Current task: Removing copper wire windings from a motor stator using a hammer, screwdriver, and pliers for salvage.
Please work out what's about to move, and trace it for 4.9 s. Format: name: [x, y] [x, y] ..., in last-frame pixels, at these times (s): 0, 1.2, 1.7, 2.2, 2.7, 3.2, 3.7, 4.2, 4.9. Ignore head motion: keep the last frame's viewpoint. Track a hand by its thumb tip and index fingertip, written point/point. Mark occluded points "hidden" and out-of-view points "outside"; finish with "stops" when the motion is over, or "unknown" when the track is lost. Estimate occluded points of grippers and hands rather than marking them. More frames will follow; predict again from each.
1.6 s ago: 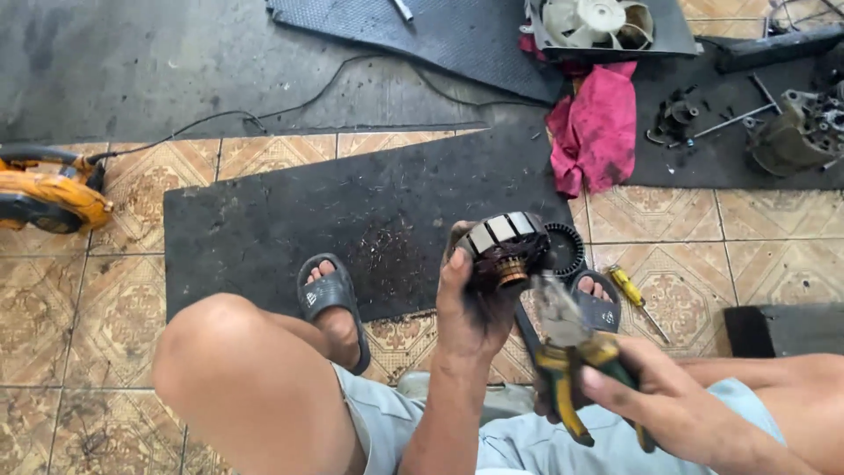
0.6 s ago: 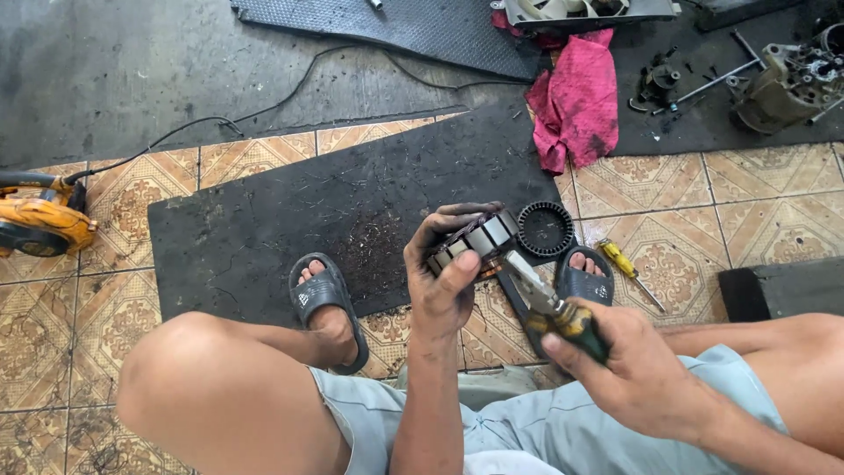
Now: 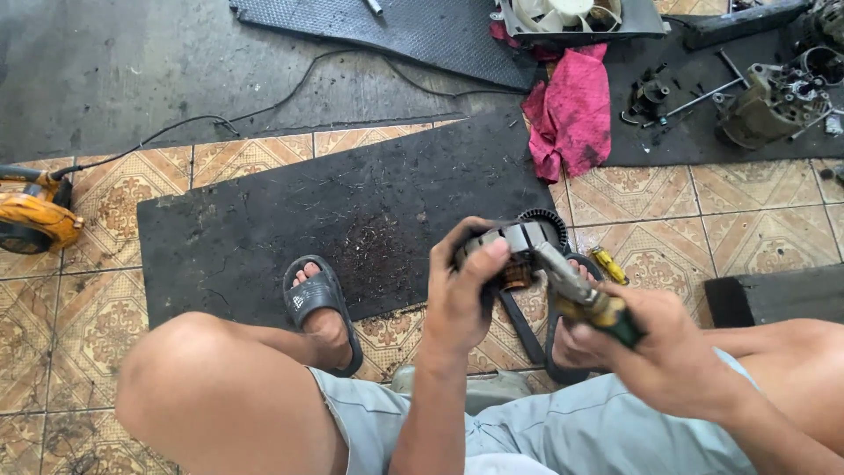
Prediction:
motor armature with copper windings: [505, 252] [473, 277] [484, 275] [480, 262] [485, 275] [498, 279] [490, 294] [451, 271] [444, 235]
pliers with yellow-green handles: [587, 301] [584, 287] [571, 278] [571, 301] [578, 342] [636, 285] [620, 311] [599, 301] [600, 295]
left hand: [496, 250]/[508, 232] [442, 222]/[476, 247] [470, 228]/[478, 255] [474, 231]/[473, 245] [476, 255]/[476, 254] [489, 260]/[492, 257] [484, 288]/[483, 272] [395, 235]/[427, 228] [376, 229]/[419, 225]
right hand: [583, 337]/[583, 322] [603, 313]/[601, 274] [586, 308]/[589, 272] [564, 338]/[563, 324] [589, 357]/[559, 354] [643, 315]/[620, 308] [623, 349]/[606, 338] [598, 335]/[609, 310] [602, 332]/[615, 307]

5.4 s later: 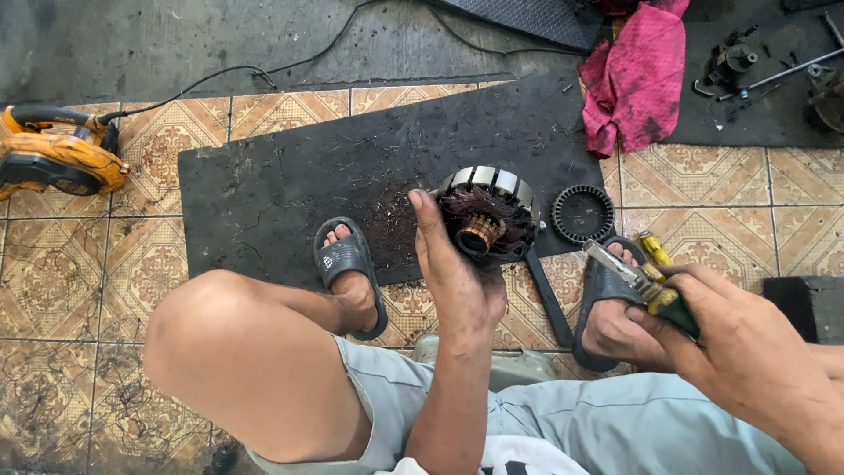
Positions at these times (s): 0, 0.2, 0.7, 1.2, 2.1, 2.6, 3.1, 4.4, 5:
motor armature with copper windings: [487, 214] [487, 223] [510, 241] [518, 239] [490, 238] [437, 259] [491, 225] [511, 232] [510, 231]
pliers with yellow-green handles: [646, 289] [642, 312] [599, 324] [592, 306] [576, 331] [582, 357] [589, 311] [581, 292] [579, 292]
left hand: [414, 205]/[459, 194] [417, 212]/[456, 196] [447, 229]/[471, 217] [496, 247]/[491, 227] [444, 202]/[472, 219] [429, 196]/[453, 232] [430, 204]/[451, 198] [480, 218]/[487, 222] [477, 221]/[483, 226]
right hand: [646, 328]/[665, 312] [639, 350]/[637, 326] [609, 364]/[601, 320] [595, 341]/[617, 355] [576, 369]/[600, 362] [588, 402]/[596, 379] [594, 349]/[618, 362] [587, 318]/[614, 341] [578, 319]/[610, 344]

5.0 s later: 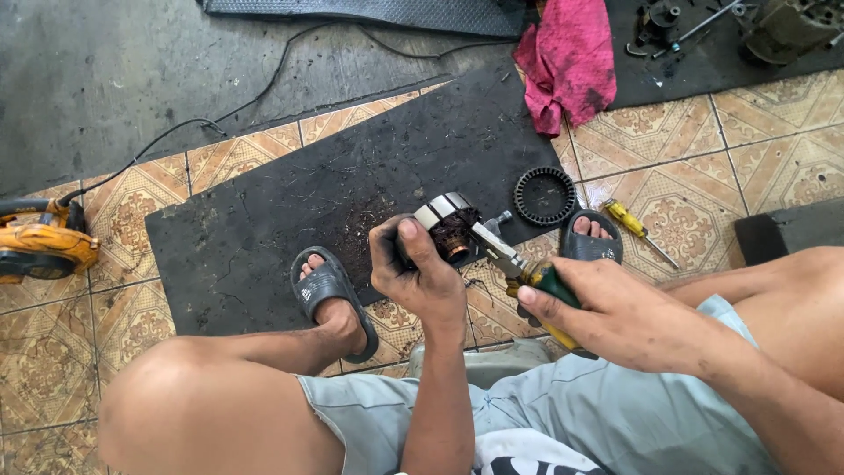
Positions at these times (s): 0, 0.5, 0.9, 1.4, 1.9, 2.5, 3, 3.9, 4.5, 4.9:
motor armature with copper windings: [442, 228] [441, 227] [441, 227] [448, 234] [432, 231] [444, 233] [449, 245] [426, 235] [431, 225] [435, 230]
pliers with yellow-green handles: [527, 273] [526, 277] [525, 271] [557, 198] [525, 280] [536, 275] [544, 283] [523, 287] [520, 275] [527, 272]
left hand: [405, 226]/[419, 228] [398, 232]/[415, 230] [399, 237]/[412, 236] [422, 233]/[400, 233] [363, 240]/[399, 244] [405, 250]/[413, 242] [420, 262]/[420, 248] [360, 229]/[398, 230] [373, 229]/[402, 240] [404, 240]/[410, 232]
right hand: [530, 299]/[566, 318] [527, 302]/[560, 324] [526, 293]/[556, 316] [551, 240]/[545, 246] [531, 308]/[560, 325] [544, 295]/[564, 322] [549, 310]/[565, 325] [520, 321]/[526, 308] [521, 301]/[532, 305] [528, 298]/[548, 312]

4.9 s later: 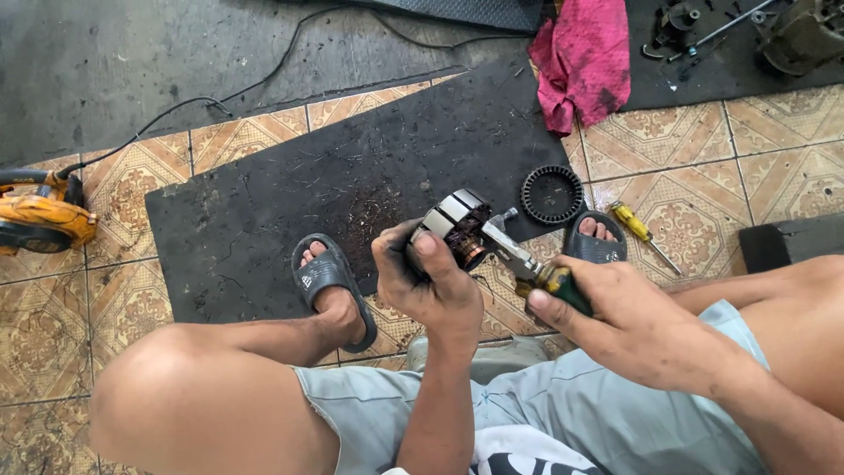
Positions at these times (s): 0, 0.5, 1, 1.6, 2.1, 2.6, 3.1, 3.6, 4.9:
motor armature with copper windings: [451, 230] [451, 229] [450, 240] [444, 235] [463, 230] [467, 230] [441, 225] [459, 246] [455, 217]
pliers with yellow-green handles: [541, 276] [532, 297] [541, 289] [537, 287] [545, 281] [520, 303] [532, 281] [547, 284] [548, 280]
left hand: [419, 239]/[424, 229] [381, 228]/[412, 214] [383, 236]/[416, 249] [390, 257]/[411, 236] [414, 235]/[430, 228] [395, 217]/[443, 219] [381, 238]/[410, 229] [437, 272]/[434, 243] [389, 235]/[424, 207]
right hand: [541, 303]/[561, 318] [533, 318]/[541, 330] [542, 318]/[554, 301] [541, 312]/[549, 319] [535, 311]/[556, 303] [514, 334]/[517, 331] [531, 307]/[551, 313] [546, 311]/[576, 328] [552, 287]/[546, 314]

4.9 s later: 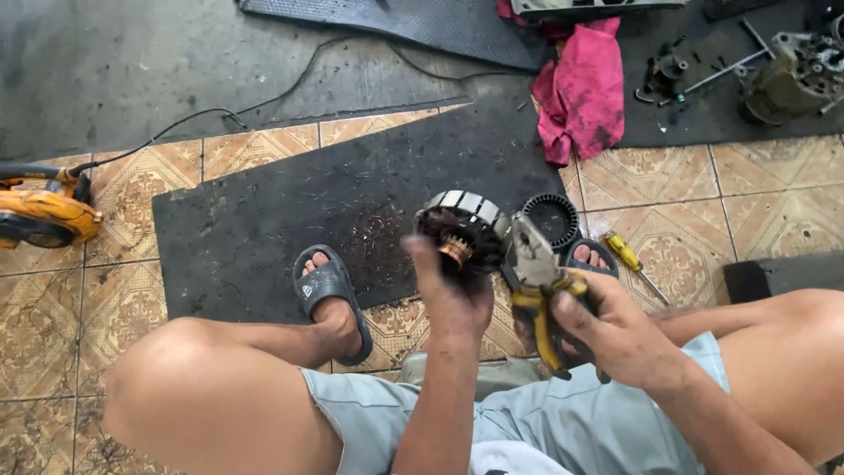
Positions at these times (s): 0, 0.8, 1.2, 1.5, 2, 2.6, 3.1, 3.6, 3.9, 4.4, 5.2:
motor armature with copper windings: [462, 231] [499, 241] [446, 216] [477, 260] [477, 273] [448, 225] [462, 235] [486, 264] [469, 255] [449, 250] [428, 242]
pliers with yellow-green handles: [545, 288] [612, 279] [594, 248] [591, 204] [564, 183] [545, 234] [532, 230] [540, 220] [537, 243] [569, 233] [596, 170]
left hand: [402, 240]/[433, 221] [501, 222]/[492, 222] [397, 194]/[441, 184] [450, 238]/[467, 227] [442, 253]/[466, 242] [417, 221]/[430, 219] [432, 232]/[436, 229] [484, 241]/[473, 244] [454, 223]/[449, 232] [413, 227]/[438, 223] [382, 232]/[413, 230]
right hand: [548, 292]/[540, 320] [617, 313]/[577, 306] [600, 258]/[589, 283] [579, 222]/[597, 244] [544, 198]/[563, 211] [545, 258]/[574, 255] [530, 255]/[552, 239] [536, 251]/[560, 236] [535, 274]/[556, 256] [565, 264]/[587, 268] [581, 194]/[600, 207]

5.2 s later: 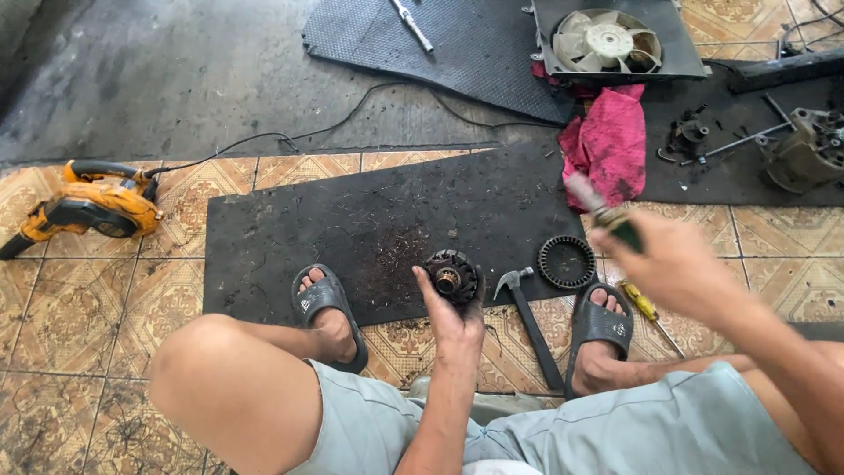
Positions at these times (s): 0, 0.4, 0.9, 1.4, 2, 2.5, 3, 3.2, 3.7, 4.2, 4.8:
motor armature with copper windings: [451, 277] [462, 273] [472, 275] [481, 281] [477, 288] [474, 299] [483, 295] [482, 302] [472, 295] [471, 297] [468, 303]
pliers with yellow-green handles: [607, 218] [568, 287] [536, 276] [541, 280] [542, 284] [533, 301] [531, 308] [525, 315] [521, 313] [517, 314] [522, 327]
left hand: [410, 263]/[438, 266] [422, 263]/[447, 263] [433, 271]/[458, 263] [438, 274]/[464, 275] [438, 276]/[463, 266] [432, 276]/[461, 269] [447, 275]/[477, 266] [444, 283]/[487, 272] [435, 276]/[477, 266] [433, 282]/[470, 267] [424, 286]/[476, 268]
right hand: [592, 237]/[612, 252] [570, 311]/[581, 300] [535, 303]/[553, 282] [531, 306]/[569, 292] [534, 309]/[559, 298] [530, 330]/[551, 309] [529, 330]/[547, 315] [518, 338]/[535, 321] [524, 341]/[538, 315] [519, 347]/[530, 314] [517, 363]/[525, 340]

